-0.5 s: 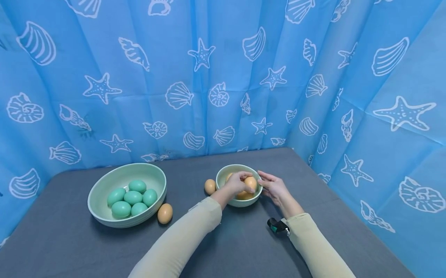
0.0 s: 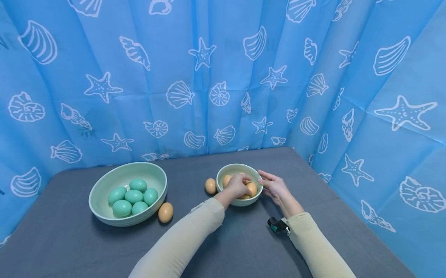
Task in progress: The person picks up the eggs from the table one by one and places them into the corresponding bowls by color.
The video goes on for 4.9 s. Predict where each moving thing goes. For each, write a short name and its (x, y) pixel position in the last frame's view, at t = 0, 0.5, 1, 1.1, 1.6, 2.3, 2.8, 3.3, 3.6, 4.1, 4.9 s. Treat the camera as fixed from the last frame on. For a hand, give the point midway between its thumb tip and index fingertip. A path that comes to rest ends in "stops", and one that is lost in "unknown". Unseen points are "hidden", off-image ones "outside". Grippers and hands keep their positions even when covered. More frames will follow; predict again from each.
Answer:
brown egg: (210, 186) (210, 186) (210, 186) (210, 186) (210, 186) (212, 185) (212, 186) (210, 186) (207, 185) (203, 183) (204, 179)
left hand: (256, 187) (253, 183) (235, 178) (231, 177) (216, 180) (218, 183) (218, 184) (217, 184) (214, 184) (209, 181) (211, 177)

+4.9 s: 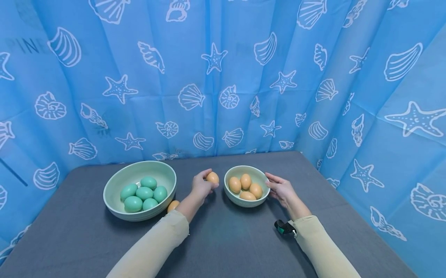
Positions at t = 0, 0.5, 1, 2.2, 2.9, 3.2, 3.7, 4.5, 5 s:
brown egg: (213, 179) (214, 177) (219, 174) (241, 179) (247, 182) stops
left hand: (219, 177) (221, 175) (226, 173) (247, 177) (254, 182) (256, 183) (254, 182) (234, 184) (213, 195)

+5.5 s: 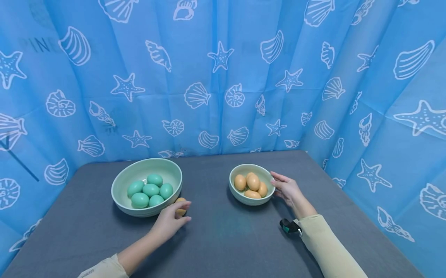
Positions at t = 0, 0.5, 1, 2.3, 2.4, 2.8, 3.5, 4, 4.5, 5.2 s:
brown egg: (180, 207) (180, 208) (182, 206) (192, 204) (193, 203) (197, 200) (203, 198) (208, 197) (216, 195) (229, 192)
left hand: (195, 210) (186, 210) (189, 207) (201, 203) (201, 202) (205, 199) (211, 197) (215, 195) (223, 193) (236, 190)

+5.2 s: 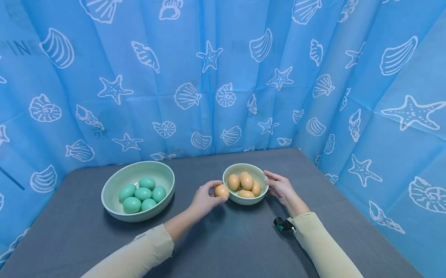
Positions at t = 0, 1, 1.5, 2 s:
brown egg: (222, 192) (234, 184) (241, 186) hidden
left hand: (229, 191) (242, 182) (249, 185) unknown

